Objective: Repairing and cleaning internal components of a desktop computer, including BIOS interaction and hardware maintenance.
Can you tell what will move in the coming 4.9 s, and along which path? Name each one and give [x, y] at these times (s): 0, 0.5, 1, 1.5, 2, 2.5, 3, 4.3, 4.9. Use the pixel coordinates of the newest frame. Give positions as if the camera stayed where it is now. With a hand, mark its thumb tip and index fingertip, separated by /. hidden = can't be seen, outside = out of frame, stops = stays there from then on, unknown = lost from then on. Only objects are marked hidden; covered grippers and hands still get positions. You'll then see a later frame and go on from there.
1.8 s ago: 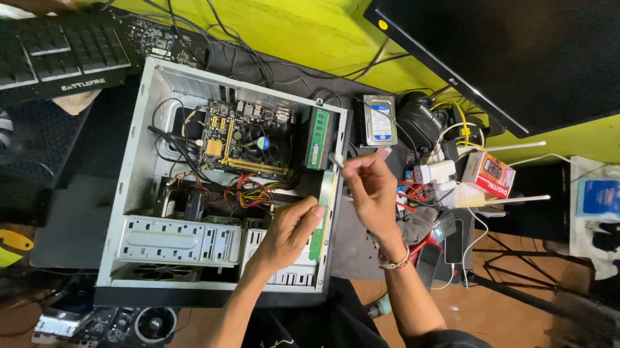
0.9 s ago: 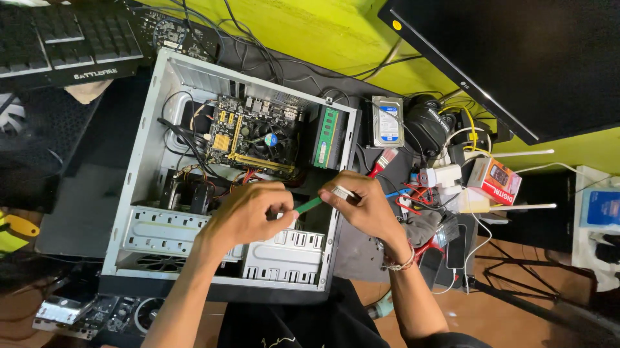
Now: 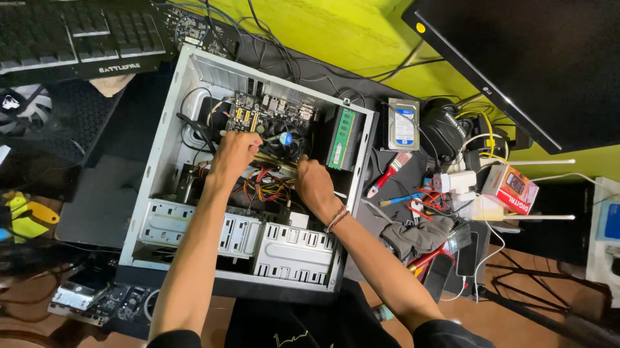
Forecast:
small white eraser: [302, 160] [297, 165] [300, 167] [298, 167] [301, 177] [298, 180] [296, 181] [297, 176] [297, 172]
right hand: [305, 173]/[304, 161] [297, 174]/[301, 166] [300, 176]/[301, 169] [298, 177]/[298, 168] [291, 195]/[298, 184] [290, 196]/[302, 172] [286, 196]/[300, 169] [296, 188]/[305, 171] [288, 189]/[305, 182]

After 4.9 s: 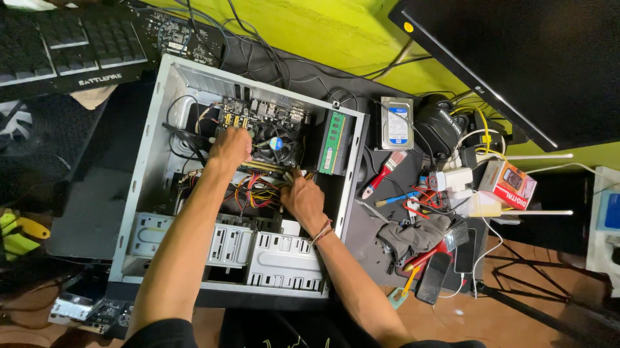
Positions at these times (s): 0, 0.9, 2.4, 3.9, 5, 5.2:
small white eraser: [289, 178] [289, 176] [360, 195] hidden hidden hidden
left hand: [247, 161]/[248, 157] [248, 161]/[250, 157] [343, 212]/[344, 208] [304, 210]/[304, 203] [326, 172]/[316, 180] [326, 175]/[322, 184]
right hand: [280, 196]/[298, 188] [288, 190]/[297, 182] [357, 209]/[364, 195] [324, 207]/[329, 217] [333, 219]/[358, 187] [332, 216]/[360, 184]

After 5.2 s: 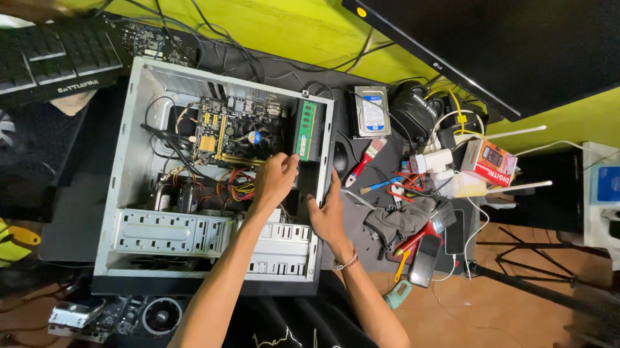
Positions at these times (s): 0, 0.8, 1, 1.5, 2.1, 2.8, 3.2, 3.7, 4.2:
green RAM stick: [305, 130] [345, 141] [361, 142] [371, 127] [370, 123] stops
left hand: [299, 159]/[297, 170] [330, 174]/[335, 179] [357, 168]/[360, 175] [357, 152]/[357, 159] [356, 158]/[358, 156] [220, 182]/[219, 175] [215, 190]/[214, 187] [213, 192]/[215, 191] [176, 183]/[180, 174]
right hand: [307, 198]/[331, 165] [342, 175]/[339, 167] [358, 175]/[354, 172] [371, 151]/[367, 153] [370, 149]/[364, 149] [312, 169]/[317, 158] [278, 189]/[282, 184] [275, 196]/[285, 203] [271, 190]/[280, 194]

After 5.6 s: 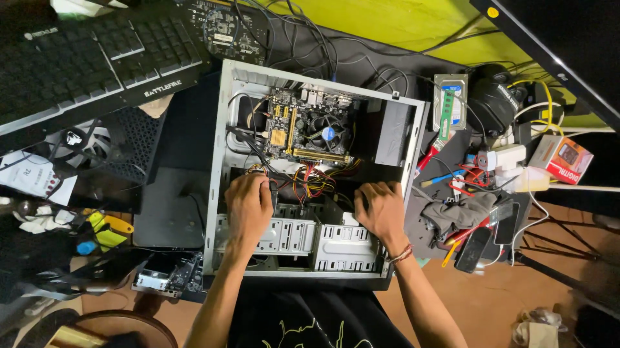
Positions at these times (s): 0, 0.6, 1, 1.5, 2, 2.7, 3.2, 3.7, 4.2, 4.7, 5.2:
black power cable: hidden hidden hidden hidden [405, 76] [385, 80] [397, 70] [392, 79] stops
left hand: [264, 182]/[268, 183] [272, 174]/[265, 178] [273, 175]/[263, 176] [282, 175]/[277, 179] [329, 184]/[327, 193] [372, 90]/[366, 82] [399, 71]/[395, 73] [388, 100]/[389, 95] [388, 89]/[390, 91] [390, 82]/[391, 84] [392, 90]/[389, 91]
right hand: [356, 194]/[360, 196] [358, 193]/[361, 195] [360, 194]/[362, 196] [360, 194]/[363, 196] [362, 193]/[366, 198] [436, 57]/[416, 71] [447, 64]/[423, 72] stops

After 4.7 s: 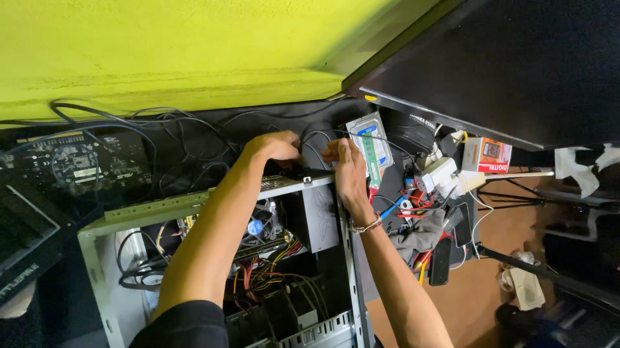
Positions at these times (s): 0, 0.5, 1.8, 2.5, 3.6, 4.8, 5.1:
left hand: [298, 158]/[301, 152] [304, 163]/[302, 158] [305, 154]/[293, 148] [296, 153]/[289, 150] outside outside outside
right hand: [346, 140]/[327, 147] [346, 139]/[327, 146] [341, 138]/[323, 149] [338, 139]/[321, 148] outside outside outside

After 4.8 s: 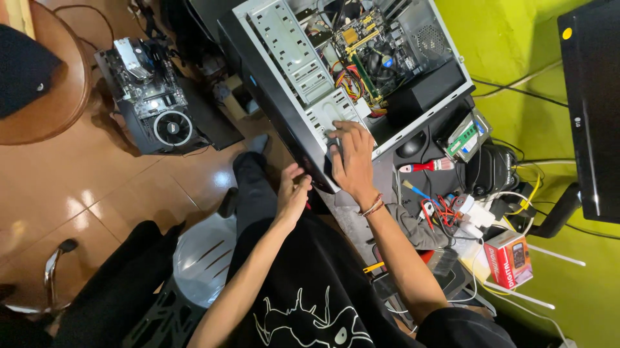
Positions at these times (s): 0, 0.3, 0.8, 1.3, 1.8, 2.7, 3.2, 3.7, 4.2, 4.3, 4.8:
red-handled paintbrush: [426, 166] [426, 166] [426, 166] [426, 166] [426, 166] [441, 164] [449, 179] [460, 52] [429, 4] outside outside
left hand: [308, 177]/[294, 165] [333, 158]/[336, 172] [411, 128]/[432, 89] [418, 81]/[418, 83] [417, 93]/[410, 100] [469, 120]/[459, 120] [457, 111]/[447, 118] [370, 8]/[367, 15] outside outside outside
right hand: [333, 145]/[331, 139] [347, 139]/[341, 145] [450, 111]/[393, 88] [439, 108]/[454, 105] [439, 151]/[437, 147] [432, 168]/[428, 168] [472, 194]/[465, 188] [478, 54]/[474, 53] [432, 5]/outside outside outside

